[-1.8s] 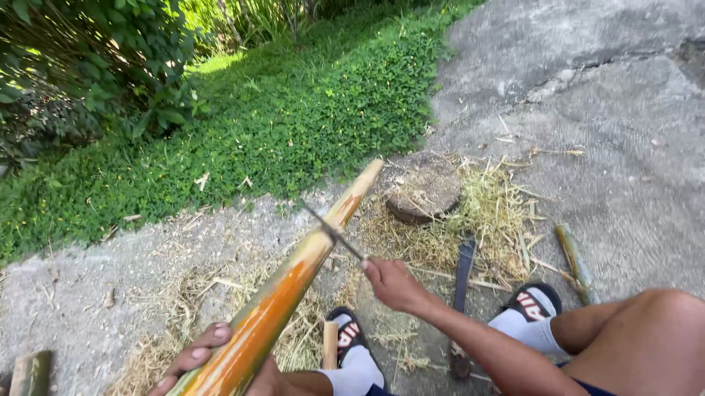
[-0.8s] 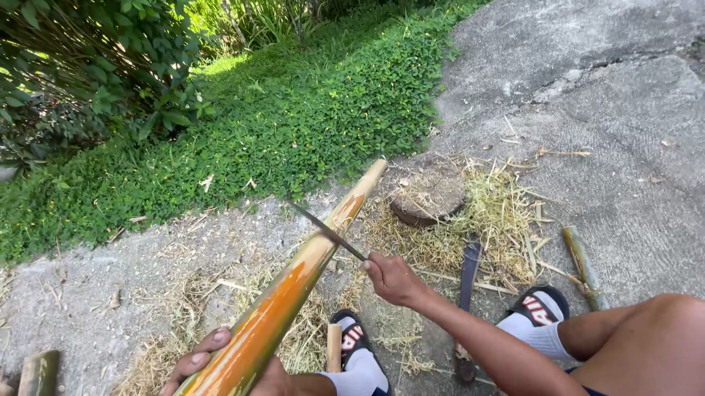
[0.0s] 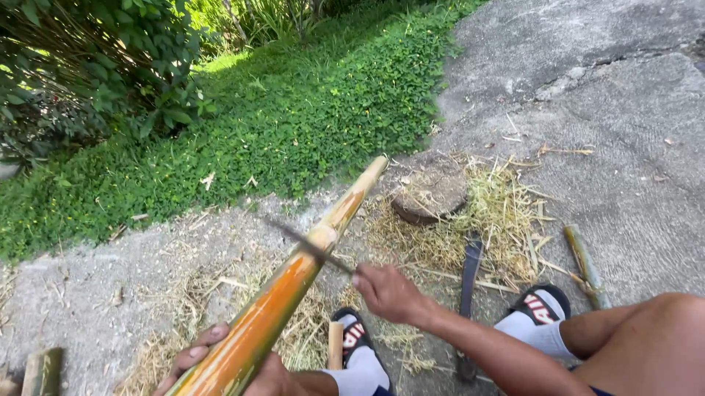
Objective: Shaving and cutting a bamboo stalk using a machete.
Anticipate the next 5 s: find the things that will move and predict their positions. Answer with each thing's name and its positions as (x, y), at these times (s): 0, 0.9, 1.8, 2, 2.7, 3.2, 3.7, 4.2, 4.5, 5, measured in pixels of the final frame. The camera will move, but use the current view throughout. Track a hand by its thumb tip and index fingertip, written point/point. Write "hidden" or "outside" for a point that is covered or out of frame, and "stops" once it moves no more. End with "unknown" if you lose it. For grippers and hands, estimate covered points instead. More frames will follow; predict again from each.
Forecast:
long green and orange bamboo stalk: (290, 279) (289, 288) (287, 288) (292, 285) (278, 295) (277, 309) (287, 298) (286, 289) (282, 291) (289, 284)
pointed machete with wooden handle: (331, 260) (348, 253) (358, 229) (329, 262) (366, 229) (398, 229) (329, 275) (341, 257) (346, 246) (333, 275)
left hand: outside/(174, 374) (219, 334)/(185, 360) (186, 392)/(174, 375) (208, 357)/(182, 365) outside/(160, 372) (219, 365)/(178, 377) (204, 386)/(182, 376) (202, 386)/(186, 379) outside/(178, 371) (230, 331)/(189, 357)
right hand: (360, 273)/(368, 283) (365, 258)/(372, 274) (377, 245)/(379, 262) (364, 268)/(372, 276) (378, 253)/(388, 264) (409, 243)/(408, 263) (355, 293)/(366, 307) (359, 280)/(370, 292) (363, 260)/(373, 279) (364, 288)/(370, 296)

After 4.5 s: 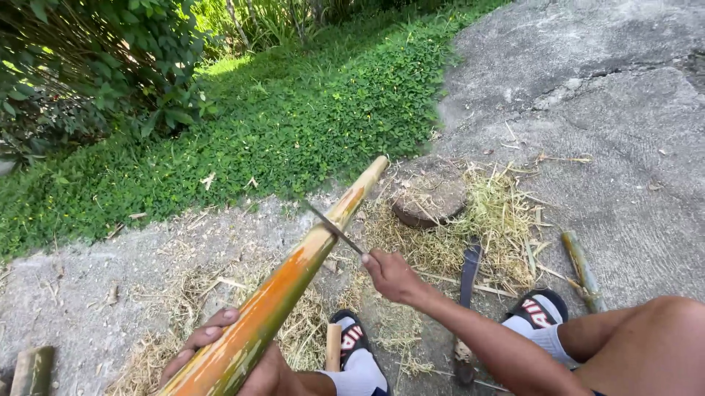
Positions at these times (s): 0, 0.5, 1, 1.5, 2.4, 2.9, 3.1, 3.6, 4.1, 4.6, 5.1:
pointed machete with wooden handle: (347, 241) (334, 269) (345, 255) (353, 241) (349, 240) (364, 231) (392, 220) (351, 246) (345, 259) (324, 274) (349, 233)
left hand: (206, 393)/(183, 355) (234, 318)/(193, 343) (238, 323)/(193, 345) (234, 312)/(199, 361) (219, 336)/(206, 375) (173, 384)/(178, 355) (215, 328)/(172, 375) (236, 332)/(171, 363) (216, 345)/(190, 361) (210, 362)/(176, 353) outside/(171, 360)
right hand: (364, 254)/(373, 274) (364, 282)/(370, 290) (364, 271)/(371, 279) (372, 258)/(374, 276) (366, 256)/(373, 271) (382, 243)/(385, 258) (409, 243)/(411, 262) (369, 257)/(376, 279) (362, 273)/(375, 295) (353, 289)/(359, 301) (364, 247)/(372, 268)

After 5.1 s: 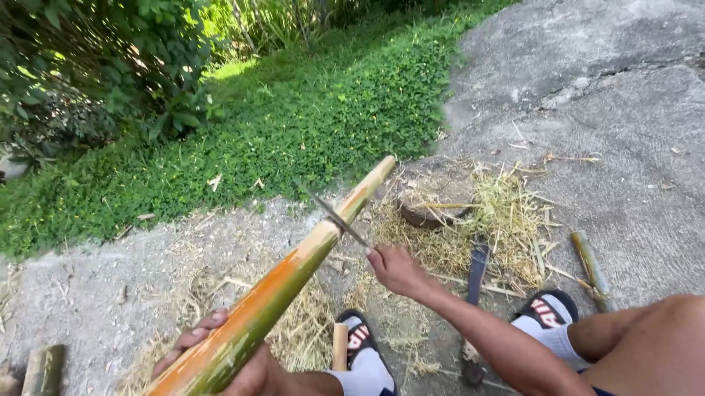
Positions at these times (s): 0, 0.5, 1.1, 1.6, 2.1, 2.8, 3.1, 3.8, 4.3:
long green and orange bamboo stalk: (285, 279) (277, 286) (272, 293) (273, 292) (288, 284) (284, 289) (284, 287) (289, 285) (289, 279)
pointed machete with wooden handle: (354, 234) (368, 232) (369, 232) (393, 213) (418, 224) (339, 254) (337, 259) (352, 254) (348, 247)
left hand: outside/(178, 356) (165, 394)/(170, 352) (209, 337)/(185, 380) (215, 339)/(170, 367) outside/(154, 380) outside/(158, 383) outside/(161, 380) (215, 378)/(167, 382) (205, 379)/(168, 377)
right hand: (368, 248)/(376, 270) (382, 243)/(390, 261) (381, 245)/(387, 258) (399, 226)/(401, 249) (416, 235)/(417, 246) (360, 271)/(370, 282) (360, 275)/(369, 280) (368, 267)/(377, 280) (368, 261)/(378, 274)

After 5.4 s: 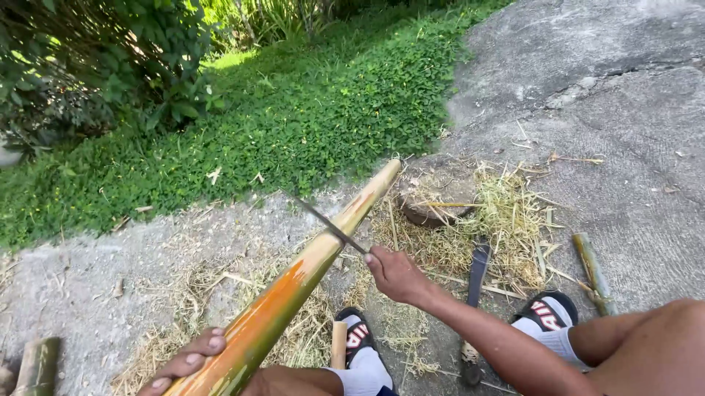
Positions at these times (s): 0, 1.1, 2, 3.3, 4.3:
pointed machete with wooden handle: (349, 241) (356, 241) (369, 251) (362, 241) (424, 226)
left hand: (192, 389)/(166, 376) (192, 392)/(164, 378) (209, 371)/(181, 365) outside/(136, 382) (164, 395)/(159, 376)
right hand: (369, 255)/(376, 267) (377, 254)/(384, 265) (389, 266)/(395, 280) (373, 248)/(378, 261) (419, 249)/(412, 243)

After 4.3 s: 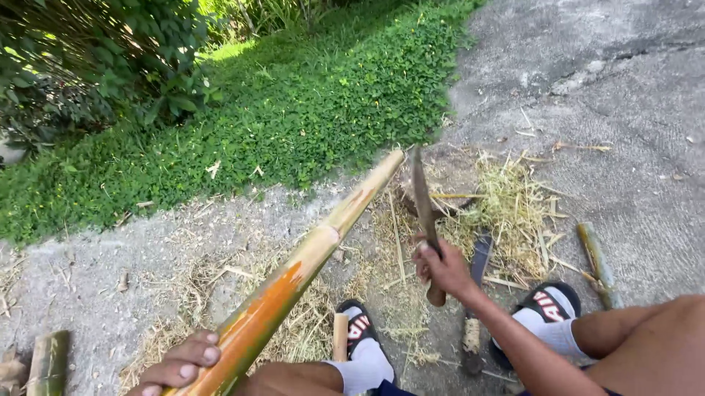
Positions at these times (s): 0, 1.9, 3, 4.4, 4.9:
long green and orange bamboo stalk: (293, 275) (380, 282) (408, 257) stops
pointed machete with wooden handle: (427, 225) (425, 324) (503, 254) (504, 251) (509, 246)
left hand: outside/(160, 383) outside/(365, 395) (418, 295)/(390, 260) stops
right hand: (422, 248)/(416, 243) (387, 287)/(375, 283) (433, 238)/(438, 235) (439, 247)/(443, 246) (444, 245)/(444, 242)

